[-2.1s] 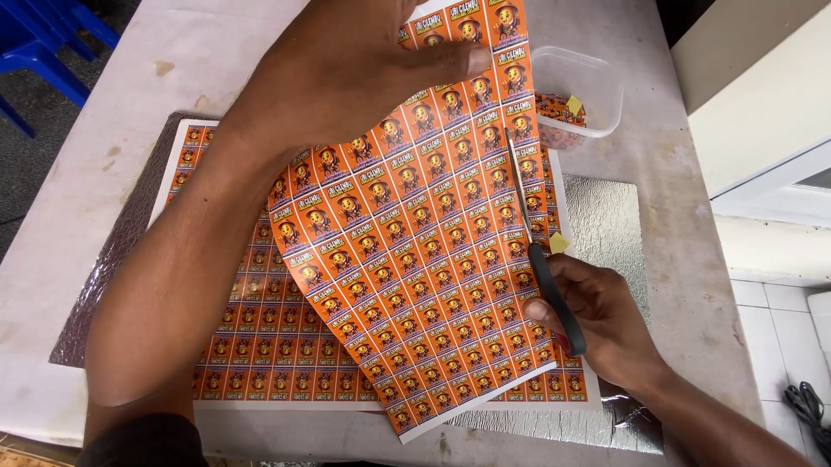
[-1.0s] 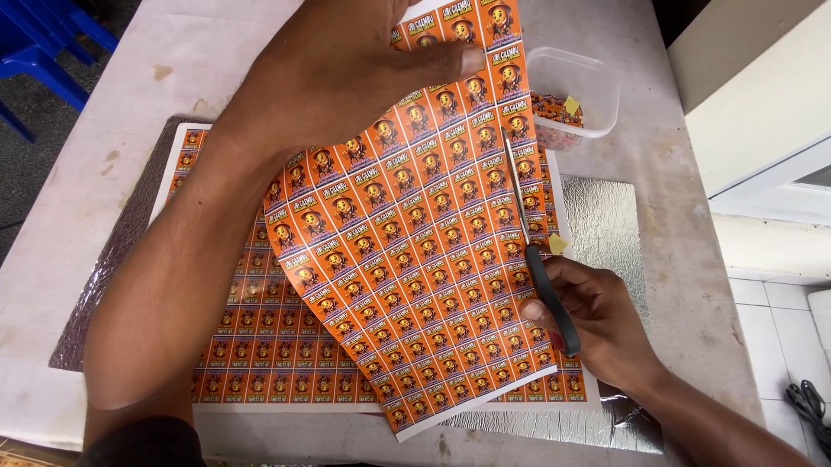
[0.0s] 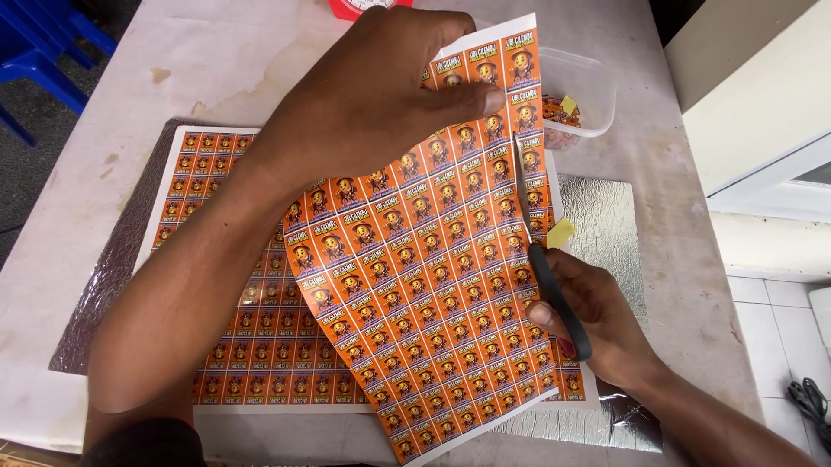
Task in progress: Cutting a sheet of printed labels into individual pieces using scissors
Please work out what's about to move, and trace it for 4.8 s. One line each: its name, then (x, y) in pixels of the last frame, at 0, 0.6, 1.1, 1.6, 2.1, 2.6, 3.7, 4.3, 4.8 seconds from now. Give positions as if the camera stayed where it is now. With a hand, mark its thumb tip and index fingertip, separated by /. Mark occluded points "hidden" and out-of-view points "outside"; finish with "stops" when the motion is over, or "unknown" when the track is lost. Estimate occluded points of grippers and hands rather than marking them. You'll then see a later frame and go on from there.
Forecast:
left hand: (504, 94)/(461, 101) (503, 91)/(451, 101) (501, 90)/(482, 100) (501, 89)/(470, 98) (504, 91)/(497, 89) (499, 90)/(431, 94) (501, 117)/(471, 125) (507, 117)/(477, 118) (508, 113)/(483, 118)
right hand: (531, 310)/(522, 290) (527, 309)/(523, 295) (526, 309)/(523, 298) (523, 308)/(523, 295) (521, 305)/(538, 310) (517, 305)/(532, 305) (522, 301)/(519, 292) (519, 300)/(523, 299) (517, 301)/(531, 303)

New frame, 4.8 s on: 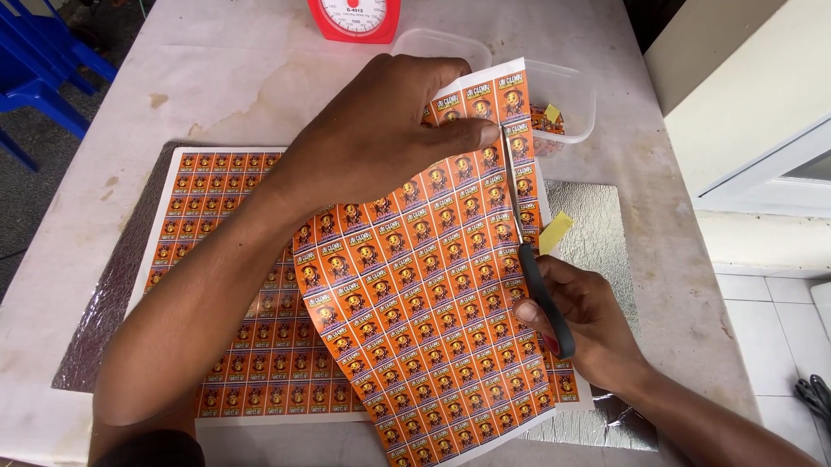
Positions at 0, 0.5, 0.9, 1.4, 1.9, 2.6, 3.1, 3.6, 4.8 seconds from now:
narrower orange label sheet: (426, 275) (425, 274) (425, 275) (432, 284) (434, 285) (431, 280) (432, 281) (432, 280) (441, 290)
left hand: (498, 127)/(474, 131) (498, 127)/(450, 131) (497, 128)/(454, 134) (507, 142)/(471, 153) (507, 145)/(459, 152) (506, 142)/(465, 147) (504, 142)/(473, 148) (506, 143)/(467, 148) (522, 166)/(474, 172)
right hand: (514, 309)/(528, 310) (515, 307)/(522, 308) (512, 310)/(521, 309) (527, 309)/(512, 290) (525, 306)/(503, 263) (517, 308)/(529, 312) (521, 309)/(532, 311) (520, 307)/(530, 310) (528, 305)/(511, 282)

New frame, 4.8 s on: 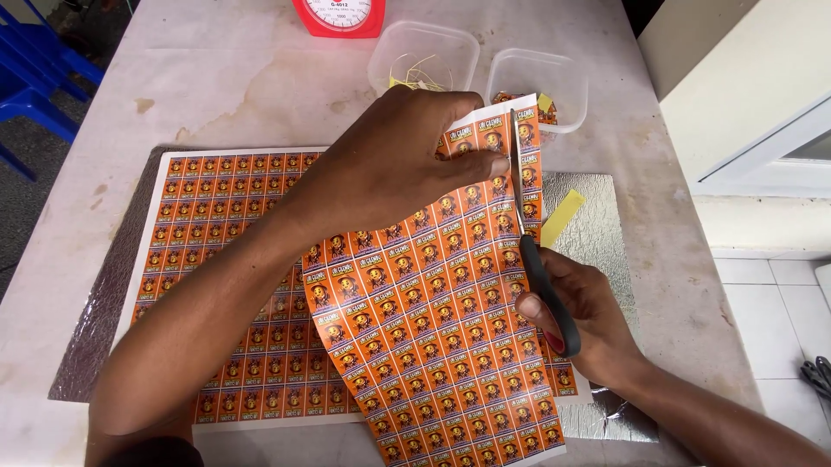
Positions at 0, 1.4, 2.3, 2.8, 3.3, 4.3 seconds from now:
narrower orange label sheet: (428, 288) (428, 293) (434, 300) (432, 300) (433, 299) (437, 308)
left hand: (504, 160)/(457, 169) (486, 142)/(443, 157) (495, 161)/(446, 171) (497, 159)/(446, 169) (500, 160)/(454, 173) (507, 174)/(501, 188)
right hand: (519, 299)/(502, 275) (514, 298)/(531, 303) stops

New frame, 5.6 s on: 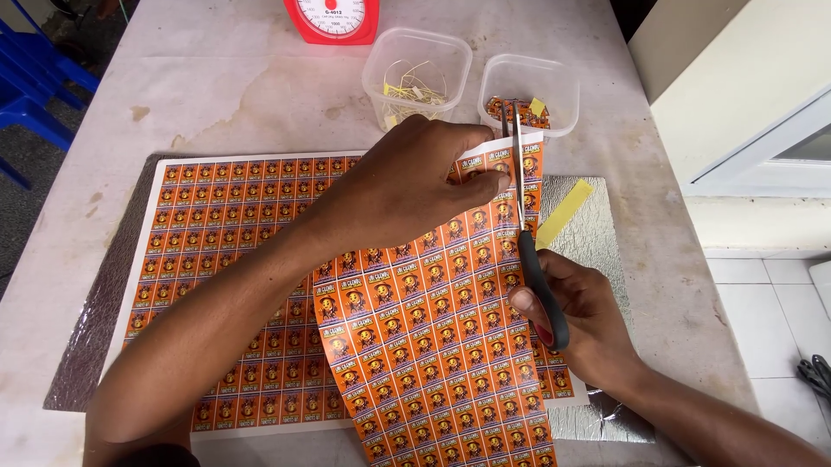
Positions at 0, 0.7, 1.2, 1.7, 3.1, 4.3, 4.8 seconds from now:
narrower orange label sheet: (431, 310) (437, 315) (436, 316) (435, 315) (439, 320) (365, 266) (357, 265)
left hand: (501, 176)/(469, 191) (511, 188)/(472, 201) (505, 192)/(457, 202) (509, 191)/(465, 204) (509, 196)/(463, 206) (406, 131)/(345, 124) (377, 133)/(339, 125)
right hand: (511, 294)/(521, 302) (516, 290)/(525, 299) (514, 290)/(528, 296) (515, 289)/(514, 290) (521, 287)/(514, 284) (521, 291)/(504, 274) (516, 303)/(499, 284)

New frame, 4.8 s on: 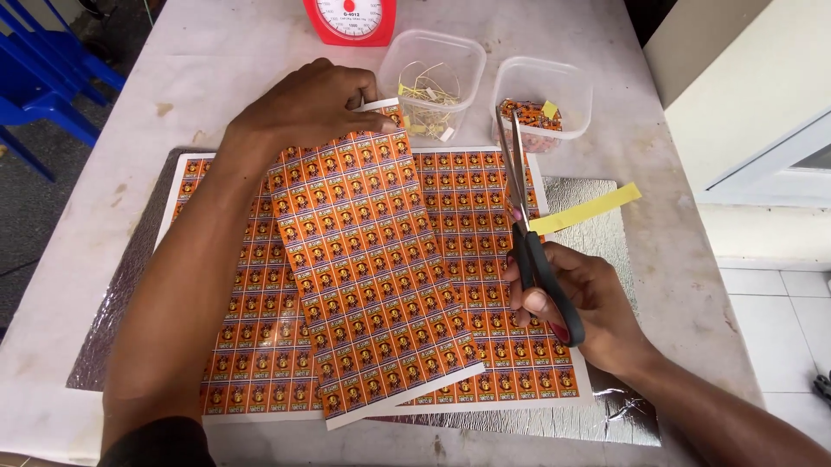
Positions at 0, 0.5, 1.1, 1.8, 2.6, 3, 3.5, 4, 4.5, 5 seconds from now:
black-handled scissors: (522, 228) (544, 225) (653, 155) (682, 159) (608, 171) (757, 159) (685, 185) (694, 182) (693, 177) (576, 211)
single strip of orange labels: (561, 221) (566, 219) (499, 230) (459, 213) (473, 189) (399, 8) (465, 106) (534, 157) (511, 161) (396, 301)
left hand: (392, 130)/(355, 123) (473, 329)/(517, 257) (444, 220)/(449, 219) (441, 192)/(436, 209) (371, 146)/(398, 152) outside (498, 146)/(488, 153) (494, 298)/(484, 237) (541, 286)/(534, 220) (508, 325)/(506, 285)
right hand: (525, 299)/(507, 280) (545, 304)/(518, 280) (621, 216)/(586, 199) (586, 206)/(612, 183) (556, 234)/(576, 220) (666, 192)/(658, 181) (571, 230)/(607, 245) (586, 213)/(617, 207) (579, 221)/(610, 210) (525, 290)/(533, 266)

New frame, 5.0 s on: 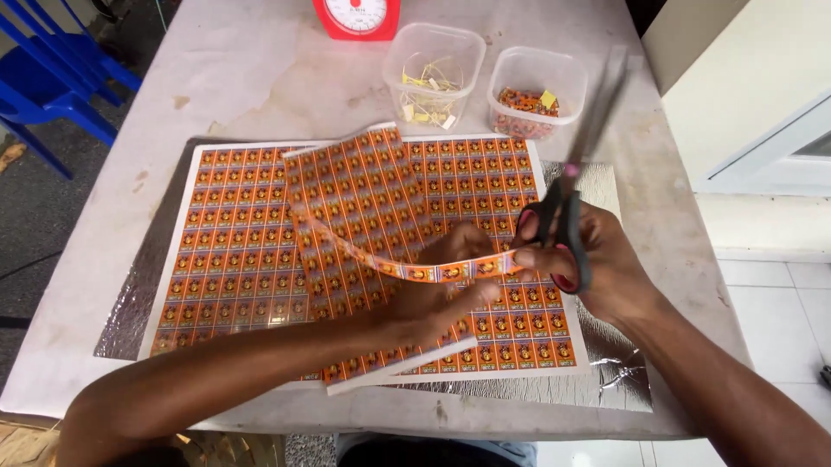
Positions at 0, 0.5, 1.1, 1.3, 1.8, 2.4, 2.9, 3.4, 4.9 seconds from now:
black-handled scissors: (567, 184) (523, 190) (475, 235) (475, 239) (469, 246) stops
single strip of orange labels: (400, 271) (352, 240) (333, 242) (330, 251) (320, 261) stops
left hand: (502, 288)/(502, 256) (409, 174)/(432, 169) (410, 179)/(419, 180) (420, 190)/(427, 197) (419, 195)/(423, 212) (427, 194)/(426, 210) stops
right hand: (521, 260)/(528, 238) (501, 250)/(498, 238) (480, 289)/(482, 286) (481, 296)/(481, 289) (480, 303)/(474, 295) (479, 299)/(474, 298) (472, 301)/(468, 299) (472, 300)/(469, 300) (472, 300)/(477, 302)

